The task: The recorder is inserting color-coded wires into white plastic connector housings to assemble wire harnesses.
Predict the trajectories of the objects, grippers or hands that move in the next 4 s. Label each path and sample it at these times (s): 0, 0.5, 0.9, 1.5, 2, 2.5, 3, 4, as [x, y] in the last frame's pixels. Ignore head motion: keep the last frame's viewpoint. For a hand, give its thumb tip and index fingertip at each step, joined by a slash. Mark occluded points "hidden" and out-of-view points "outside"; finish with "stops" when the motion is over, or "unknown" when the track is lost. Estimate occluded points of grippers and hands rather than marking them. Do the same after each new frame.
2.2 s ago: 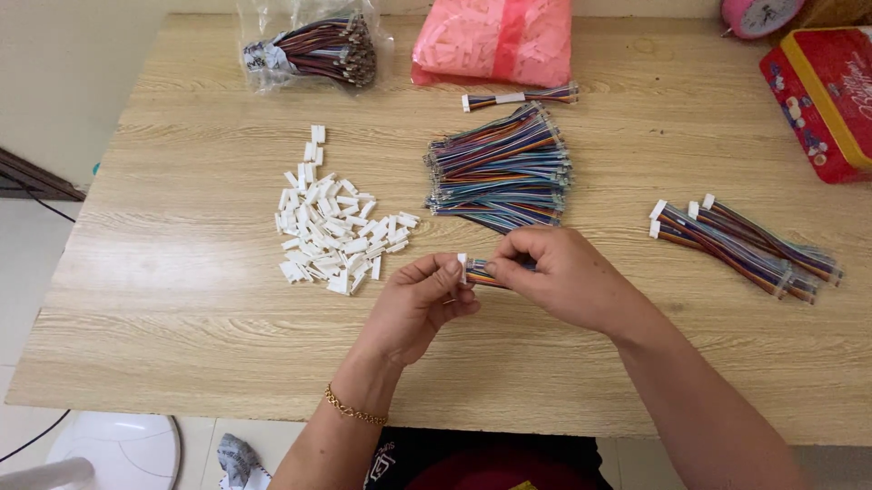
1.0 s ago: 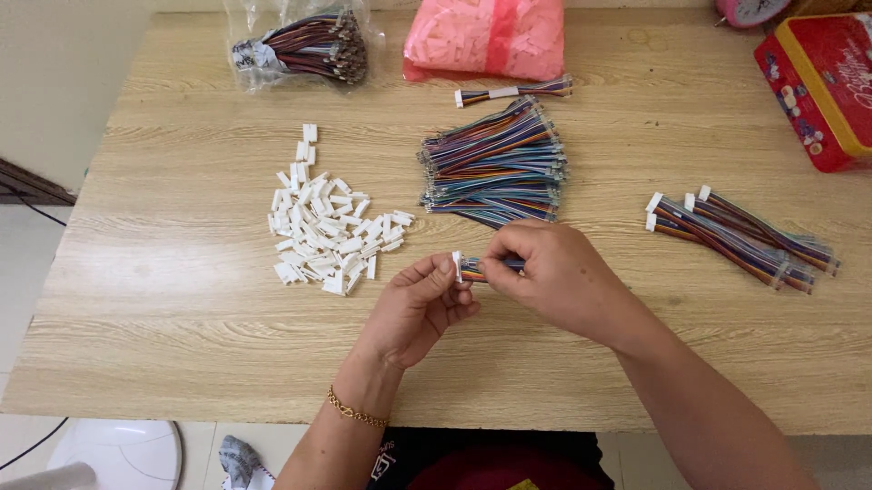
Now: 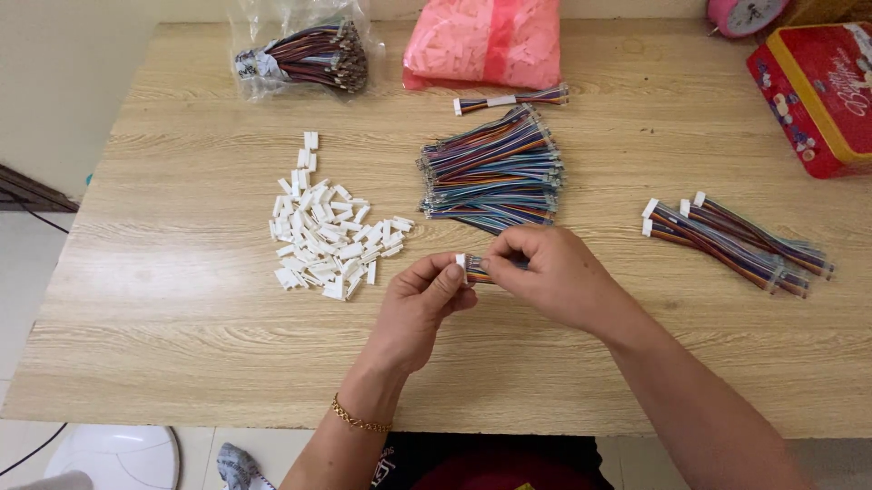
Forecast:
multicolored wire harness with white connector: [480, 269] [479, 269] [479, 271] [480, 274] [483, 277] [485, 280] [553, 254] [720, 242]
left hand: [456, 268]/[467, 263] [458, 266]/[469, 261] [458, 266]/[471, 265] [463, 273]/[473, 268] [466, 276]/[474, 272] [468, 279]/[478, 273] [474, 266]/[472, 247] [469, 239]/[468, 225]
right hand: [485, 267]/[489, 269] [483, 268]/[493, 266] [483, 269]/[489, 266] [483, 269]/[490, 265] [486, 277]/[492, 269] [484, 279]/[490, 273] [547, 256]/[549, 252] [537, 121]/[535, 100]

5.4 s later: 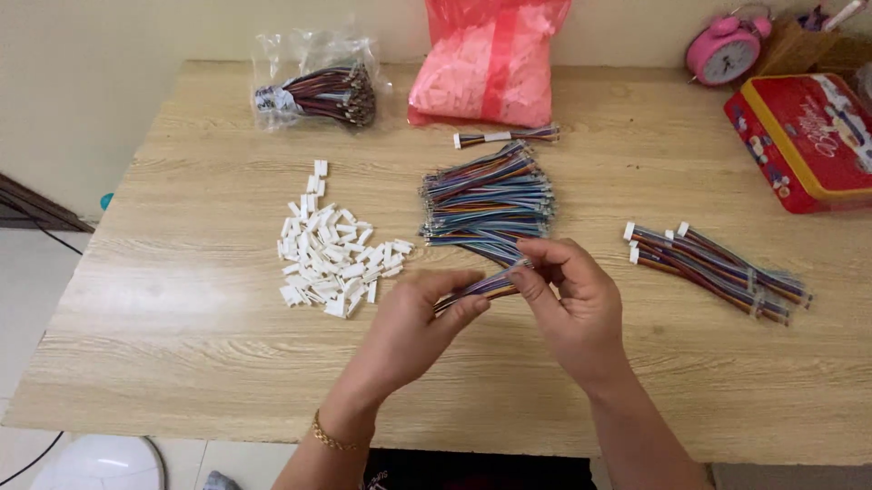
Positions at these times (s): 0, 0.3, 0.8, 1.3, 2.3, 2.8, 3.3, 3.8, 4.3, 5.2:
small bunch of multicolored wires: [484, 286] [482, 270] [443, 281] [439, 270] [453, 272] [457, 277] [463, 281] [467, 282] [474, 283] [482, 283]
left hand: [486, 304]/[474, 271] [421, 302]/[410, 282] [478, 284]/[490, 280] [444, 273]/[453, 280] [448, 275]/[457, 274] [451, 280]/[459, 277] [454, 284]/[462, 274] [454, 284]/[462, 277] [447, 267]/[458, 266] [416, 254]/[416, 245]
right hand: [517, 275]/[521, 248] [549, 259]/[552, 238] [511, 274]/[512, 255] [515, 273]/[518, 254] [463, 283]/[459, 265] [466, 288]/[456, 287] [467, 295]/[459, 293] [469, 293]/[463, 294] [478, 287]/[473, 293] [486, 286]/[483, 295]

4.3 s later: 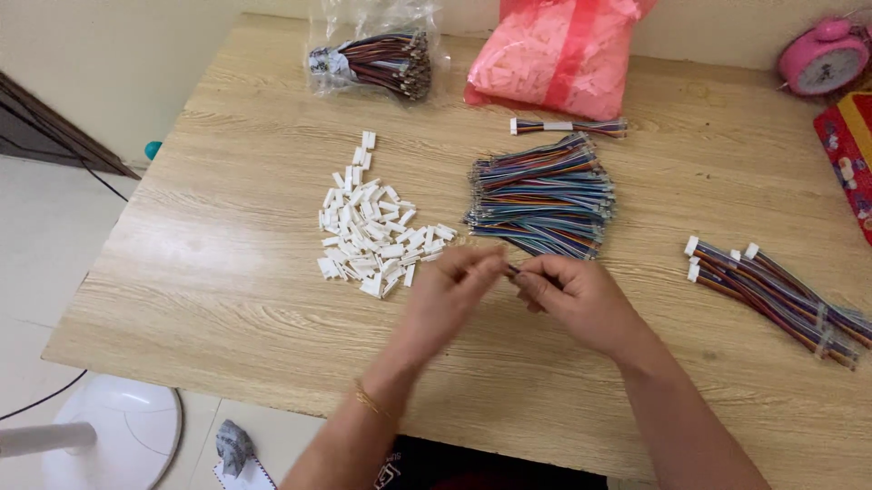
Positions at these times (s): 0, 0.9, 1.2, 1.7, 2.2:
small bunch of multicolored wires: [516, 274] [526, 274] [520, 294] stops
white plastic connector housing: hidden [459, 230] [480, 280] [476, 285] [467, 275]
left hand: [495, 255]/[505, 254] [462, 237]/[462, 227] [472, 278]/[482, 270] [470, 285]/[479, 275] [468, 281]/[479, 266]
right hand: [522, 279]/[514, 284] [530, 278]/[524, 287] [527, 299]/[527, 312] [524, 305]/[526, 311] [526, 308]/[528, 317]

